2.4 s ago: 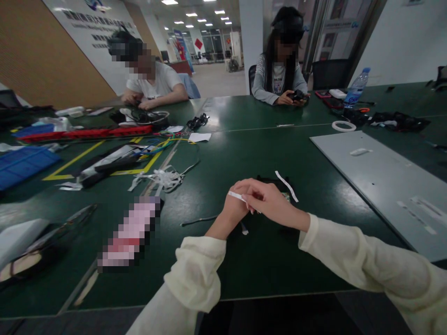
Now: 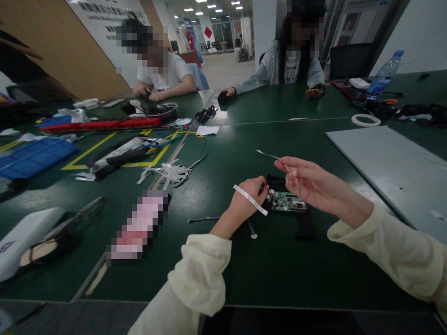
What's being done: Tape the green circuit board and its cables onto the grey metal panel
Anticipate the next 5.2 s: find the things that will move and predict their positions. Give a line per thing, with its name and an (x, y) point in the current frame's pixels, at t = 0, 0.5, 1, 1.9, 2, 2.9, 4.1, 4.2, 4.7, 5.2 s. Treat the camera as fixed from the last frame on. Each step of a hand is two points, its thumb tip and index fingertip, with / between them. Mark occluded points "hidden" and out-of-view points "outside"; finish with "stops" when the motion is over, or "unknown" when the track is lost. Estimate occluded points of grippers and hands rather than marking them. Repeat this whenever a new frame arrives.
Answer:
green circuit board in black bracket with cables: (287, 202) (287, 202) (287, 202) (287, 202) (287, 202) (287, 202) (287, 202) (287, 202) (294, 201) (296, 186)
grey metal panel: (402, 175) (402, 175) (402, 175) (402, 175) (402, 175) (402, 175) (402, 175) (420, 181) (408, 183) (401, 184)
white tape strip: (251, 199) (252, 200) (246, 197) (238, 202) (238, 200) (248, 205) (258, 210) (257, 209) (255, 203) (244, 199)
white tape strip: (274, 157) (261, 177) (265, 180) (271, 178) (270, 176) (274, 172) (265, 198) (264, 197) (262, 193) (253, 186)
left hand: (268, 187)/(266, 190) (267, 188)/(266, 192) (260, 176)/(263, 177) (269, 173)/(275, 176) (270, 174)/(275, 176) (268, 180)/(272, 165) (288, 217)/(284, 176) (287, 218)/(283, 175) (286, 216)/(283, 171) (284, 207)/(276, 155)
right hand: (290, 171)/(283, 162) (282, 189)/(273, 176) (284, 190)/(276, 178) (279, 193)/(278, 200) (279, 191)/(277, 197) (286, 183)/(283, 187) (361, 149)/(369, 144) (363, 153)/(371, 151) unknown

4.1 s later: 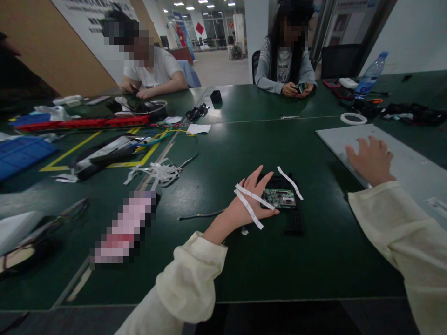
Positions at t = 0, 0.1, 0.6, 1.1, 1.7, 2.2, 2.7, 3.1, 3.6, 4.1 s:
green circuit board in black bracket with cables: (279, 198) (279, 198) (279, 198) (276, 184) (268, 170) (272, 172) (275, 176) (284, 180) stops
grey metal panel: (393, 175) (394, 176) (386, 178) (381, 179) (341, 191) (300, 195) (290, 193) stops
white tape strip: (249, 208) (247, 207) (245, 202) (233, 198) (221, 194) (227, 196) (239, 196) (253, 190) (254, 192) (249, 188)
white tape strip: (255, 196) (254, 196) (252, 191) (241, 184) (227, 177) (232, 178) (243, 181) (257, 178) stops
left hand: (278, 214)/(273, 174) (277, 215)/(273, 173) (276, 214)/(273, 169) (273, 205)/(264, 153) (262, 192)/(243, 138) (266, 195)/(246, 141) (274, 196)/(256, 149) (284, 194)/(275, 152) (283, 198)/(277, 161) (278, 197)/(276, 157)

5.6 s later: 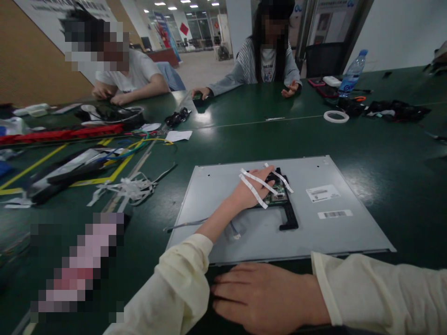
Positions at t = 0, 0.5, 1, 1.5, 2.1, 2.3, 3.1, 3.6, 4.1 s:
white tape strip: (254, 191) (254, 191) (254, 192) (256, 192) (256, 192) (254, 192) (263, 199) (262, 201) (239, 201)
white tape strip: (259, 181) (259, 181) (260, 182) (261, 182) (263, 183) (262, 182) (268, 184) (272, 189) (275, 192)
left hand: (273, 182)/(275, 169) (271, 182)/(275, 171) (270, 183)/(275, 171) (270, 183)/(275, 171) (276, 182)/(275, 171) (276, 181)/(275, 169) (287, 180)/(286, 159) (283, 183)/(282, 164) (260, 181)/(258, 162)
right hand: (231, 327)/(220, 311) (294, 190)/(283, 178) (295, 194)/(281, 178) (300, 198)/(286, 188) (300, 203)/(286, 197) (300, 204)/(287, 199) (295, 201)/(285, 193) (293, 200)/(293, 206) (297, 200)/(299, 206)

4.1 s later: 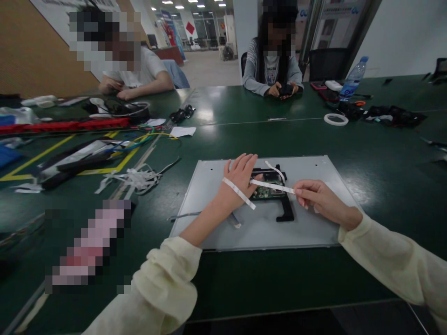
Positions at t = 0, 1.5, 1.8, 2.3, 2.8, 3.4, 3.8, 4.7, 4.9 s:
white tape strip: (239, 193) (255, 249) (256, 252) (243, 239) (236, 233) (224, 201) (235, 179) (232, 186) (233, 186)
white tape strip: (273, 186) (286, 203) (286, 203) (280, 208) stops
left hand: (260, 175)/(258, 158) (277, 224)/(285, 213) (277, 224)/(282, 216) (266, 212)/(267, 214) (260, 205)/(259, 210) (241, 195)/(242, 197) (229, 204)/(230, 193) (223, 195)/(228, 191) (223, 195)/(230, 188)
right hand: (294, 193)/(295, 199) (297, 201)/(304, 206) (300, 200)/(310, 203) (302, 199)/(304, 199) (265, 267)/(250, 266) (255, 221)/(247, 221) (247, 190)/(243, 187) (242, 202)/(237, 200) (240, 202)/(237, 200)

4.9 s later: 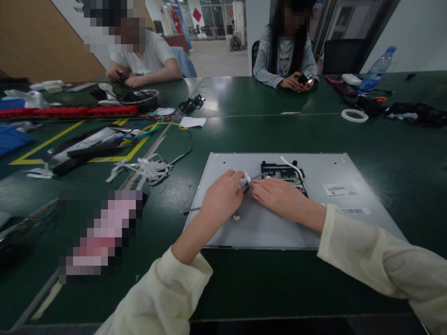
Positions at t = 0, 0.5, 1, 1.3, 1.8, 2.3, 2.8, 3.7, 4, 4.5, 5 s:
green circuit board in black bracket with cables: (282, 179) (282, 179) (282, 179) (282, 179) (282, 179) (282, 179) (282, 179) (290, 180) (312, 166) (351, 165) (388, 168)
grey metal panel: (287, 200) (287, 200) (287, 200) (287, 200) (287, 200) (287, 200) (286, 200) (298, 195) (330, 186) (372, 184) (394, 180)
white tape strip: (249, 180) (250, 184) (251, 185) (252, 187) (252, 187) (252, 187) (252, 187) (257, 179) (282, 157) (325, 148) (360, 150)
white tape strip: (308, 205) (308, 205) (308, 205) (308, 205) (308, 205) (308, 205) (308, 205) (312, 200) (326, 188) (361, 189) (383, 184)
left hand: (238, 188)/(245, 181) (240, 191)/(252, 176) (250, 194)/(253, 176) (253, 197)/(253, 176) (252, 197)/(250, 173) (250, 189)/(246, 165) (248, 182)/(242, 162) (244, 179)/(237, 158) (242, 177)/(237, 156) (247, 180)/(240, 157) (248, 183)/(241, 160)
right hand: (256, 196)/(252, 194) (255, 200)/(254, 198) (249, 233)/(253, 209) (250, 238)/(252, 216) (246, 252)/(242, 227) (250, 259)/(236, 242) (250, 251)/(236, 239) (252, 233)/(234, 222) (268, 196)/(255, 185) (299, 170)/(292, 160) (327, 159)/(323, 152)

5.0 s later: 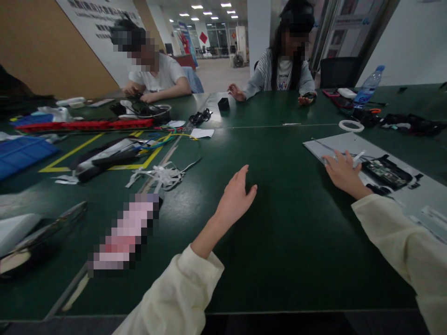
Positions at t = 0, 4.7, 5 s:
green circuit board in black bracket with cables: (386, 173) (358, 153) (319, 170)
grey metal panel: (395, 184) (397, 171) (397, 171)
white tape strip: (359, 156) hidden (372, 148)
white tape strip: (383, 188) (367, 174) (335, 192)
left hand: (256, 186)/(249, 165) (259, 190)/(262, 183) (258, 184)/(260, 173)
right hand: (328, 165)/(324, 158) (376, 155)/(375, 156) (335, 172)/(335, 168)

